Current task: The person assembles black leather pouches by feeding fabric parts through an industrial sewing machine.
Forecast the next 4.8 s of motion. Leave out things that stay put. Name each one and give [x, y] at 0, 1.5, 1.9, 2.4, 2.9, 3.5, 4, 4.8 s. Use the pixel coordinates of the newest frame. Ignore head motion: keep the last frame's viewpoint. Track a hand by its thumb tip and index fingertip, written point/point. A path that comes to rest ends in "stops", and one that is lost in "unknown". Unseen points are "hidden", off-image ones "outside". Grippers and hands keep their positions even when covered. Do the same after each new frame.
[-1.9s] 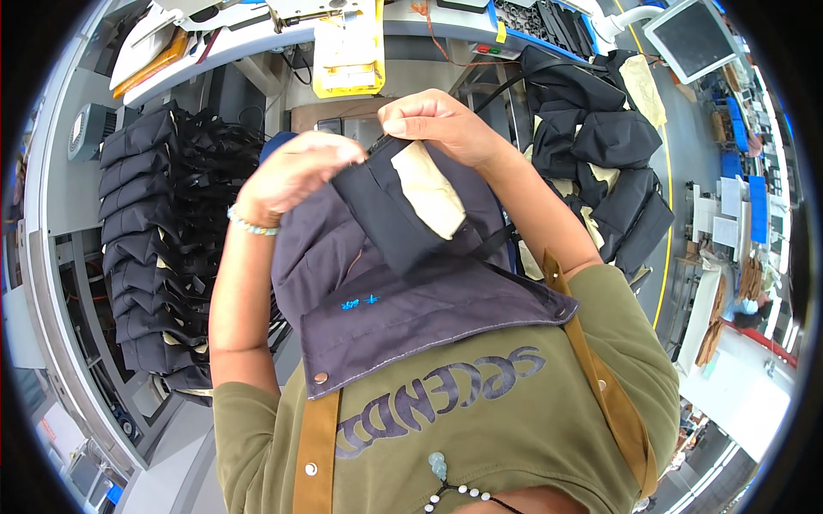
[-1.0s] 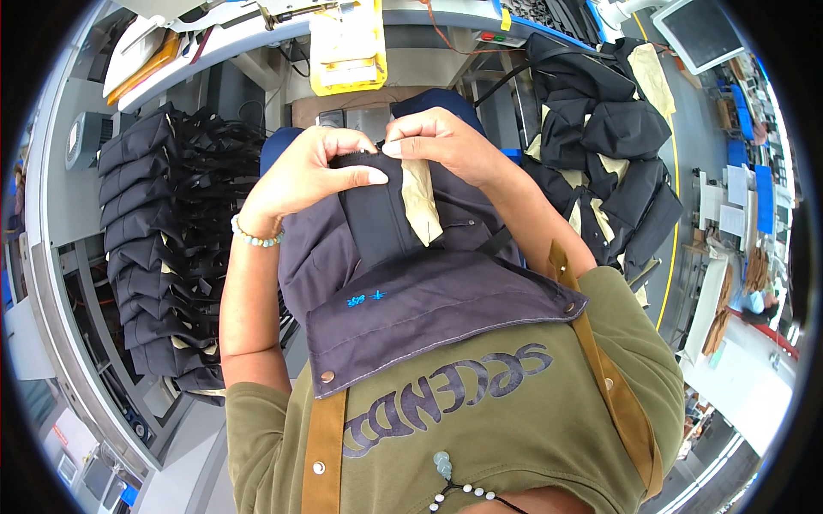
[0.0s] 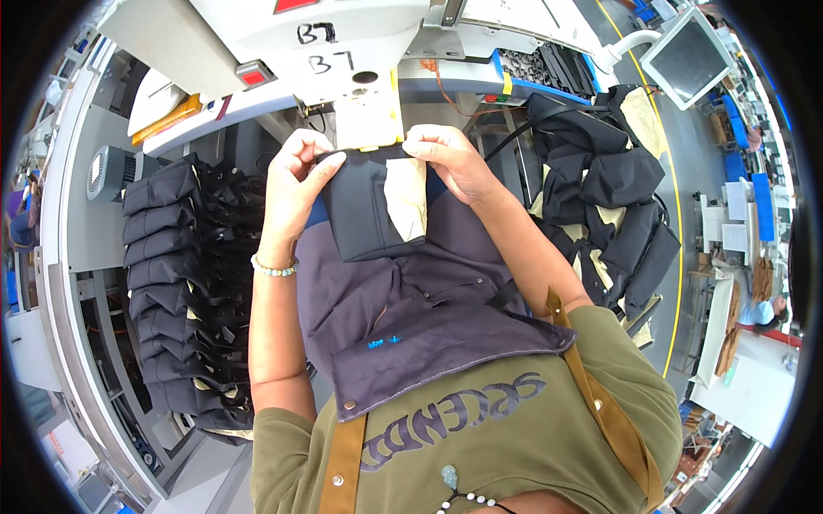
black pouch with cream lining: [374, 202] [421, 277] [441, 276] [458, 302] [462, 304] [405, 282] [408, 282] [373, 218]
left hand: [340, 160]/[330, 151] [411, 273]/[399, 270] [425, 272]/[424, 274] [426, 295]/[446, 283] [434, 280]/[452, 262] [389, 260]/[392, 254] [412, 266]/[399, 265] [342, 164]/[334, 161]
right hand: [411, 148]/[406, 158] [421, 234]/[433, 233] [416, 248]/[430, 240] [411, 279]/[425, 274] [406, 281]/[423, 280] [407, 233]/[418, 236] [411, 248]/[417, 246] [411, 177]/[411, 180]

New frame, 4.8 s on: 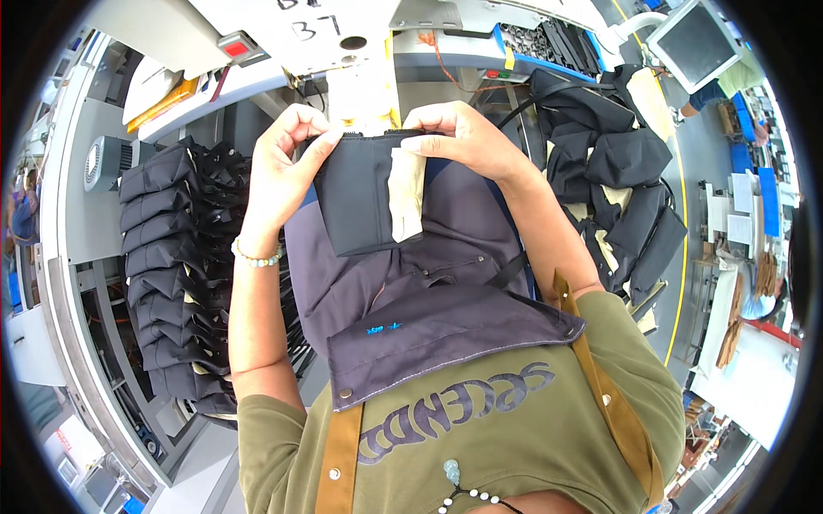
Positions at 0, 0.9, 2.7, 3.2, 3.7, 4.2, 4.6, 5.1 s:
black pouch with cream lining: [368, 190] [370, 164] [371, 141] stops
left hand: [335, 136]/[326, 132] [334, 110]/[327, 108] [326, 89]/[323, 79] [327, 87]/[328, 66] [350, 107]/[339, 84] [382, 150]/[335, 87] unknown
right hand: [407, 148]/[407, 152] [399, 107]/[402, 120] [411, 74]/[397, 86] [411, 75]/[398, 84] [409, 78]/[398, 84] [396, 83]/[387, 85] stops

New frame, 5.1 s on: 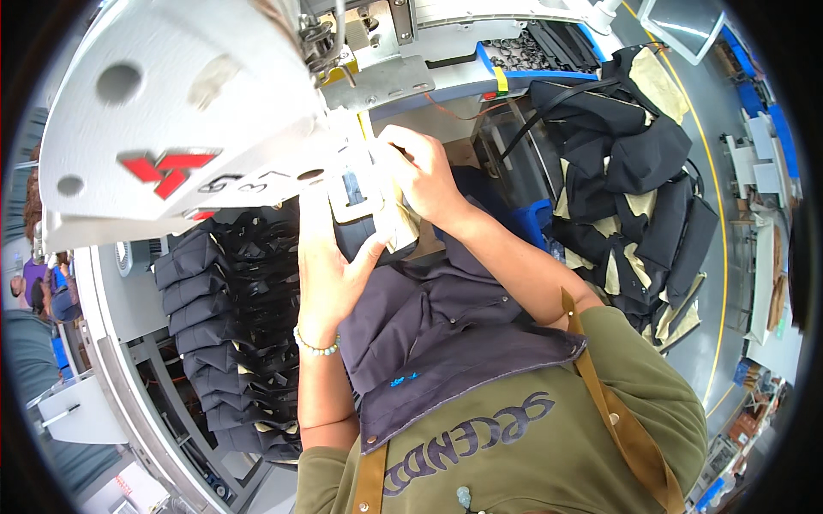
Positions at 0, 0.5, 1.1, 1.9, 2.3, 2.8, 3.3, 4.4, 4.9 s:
black pouch with cream lining: [370, 221] [365, 220] [366, 218] [371, 221] [376, 234] [329, 206] [351, 170] [383, 218] [384, 203]
left hand: [383, 237]/[332, 178] [377, 244]/[327, 188] [387, 240]/[344, 197] [323, 226]/[326, 197] [352, 244]/[361, 232] [269, 251]/[290, 236] [299, 249]/[318, 270] [389, 235]/[361, 194] [403, 226]/[358, 181]
right hand: [378, 150]/[379, 160] [369, 151]/[373, 163] [369, 152]/[375, 163] [388, 138]/[386, 155] [394, 203]/[383, 209] [366, 227]/[341, 210] [418, 161]/[359, 189] [405, 224]/[395, 215] [395, 144]/[386, 128]

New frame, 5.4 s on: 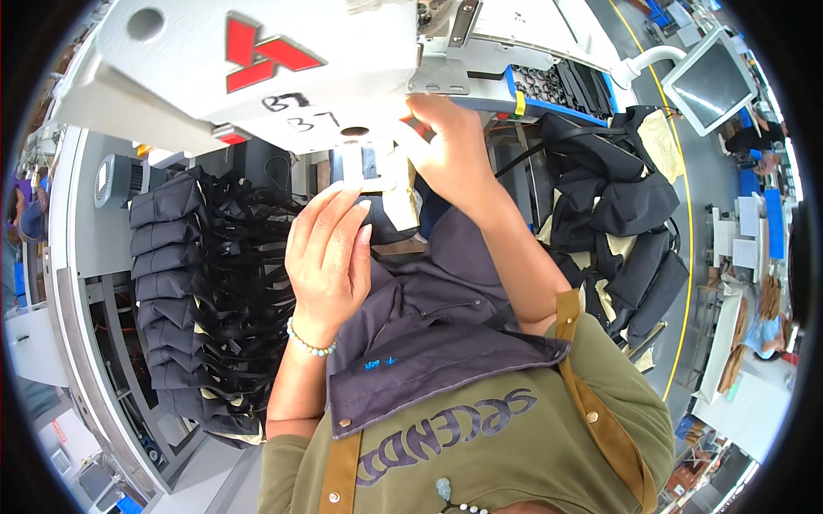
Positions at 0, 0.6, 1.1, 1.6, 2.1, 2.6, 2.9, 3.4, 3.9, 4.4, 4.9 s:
black pouch with cream lining: [382, 199] [385, 198] [378, 203] [367, 174] [366, 171] [375, 195] [385, 193] [385, 190] [380, 188] [367, 182] [370, 181]
left hand: [363, 230]/[361, 203] [383, 220]/[380, 180] [352, 207]/[352, 172] [382, 216]/[383, 181] [382, 213]/[385, 180] [369, 216]/[366, 187] [377, 208]/[376, 184] [384, 209]/[381, 190] [374, 209]/[374, 191] [337, 196]/[333, 188] [324, 187]/[341, 157]
right hand: [395, 138]/[391, 120] [385, 127]/[409, 124] [377, 120]/[393, 127] [373, 127]/[388, 126] [388, 132]/[387, 112] [393, 134]/[395, 134] [395, 136]/[398, 138] [396, 136]/[388, 130] [388, 130]/[383, 124] [376, 124]/[368, 110] [386, 117]/[382, 111]

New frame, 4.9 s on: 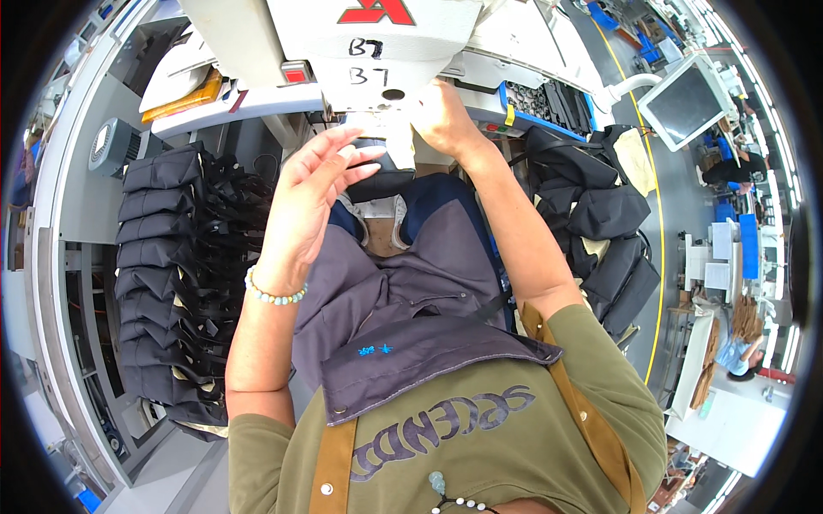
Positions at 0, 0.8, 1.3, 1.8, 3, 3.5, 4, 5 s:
black pouch with cream lining: [381, 157] [377, 159] [370, 158] [378, 151] [377, 182] [378, 161] [353, 286] [349, 273]
left hand: [347, 148]/[362, 130] [413, 214]/[421, 165] [402, 224]/[418, 185] [420, 197]/[430, 173] [344, 125]/[342, 120] [340, 112]/[345, 109] [347, 264]/[329, 257] [349, 262]/[340, 248]
right hand: [398, 106]/[394, 102] [409, 120]/[397, 112] [412, 126]/[413, 136] [410, 111]/[416, 114] [408, 128]/[406, 133] [410, 104]/[406, 117] [408, 201]/[401, 198] [421, 125]/[422, 117]

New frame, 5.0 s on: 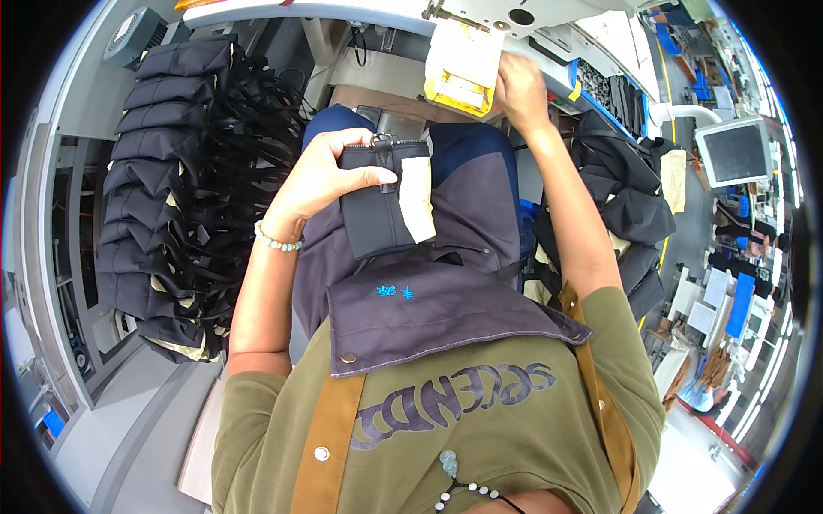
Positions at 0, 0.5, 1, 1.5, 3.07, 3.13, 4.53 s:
black pouch with cream lining: [387, 195] [376, 192] [379, 193] [380, 188] [339, 111] [243, 133] hidden
black strap tab with metal ring: [385, 162] [370, 156] [373, 158] [371, 150] hidden hidden hidden
left hand: [391, 182]/[383, 164] [374, 167]/[378, 152] [376, 167]/[380, 152] [375, 158]/[377, 146] [253, 155]/[275, 128] [177, 195]/[196, 162] [134, 296]/[124, 299]
right hand: [488, 67]/[491, 61] [445, 116]/[402, 122] [403, 112]/[392, 135] [402, 113]/[387, 134] [397, 201]/[383, 204] [401, 193]/[392, 189] [399, 185]/[390, 174]

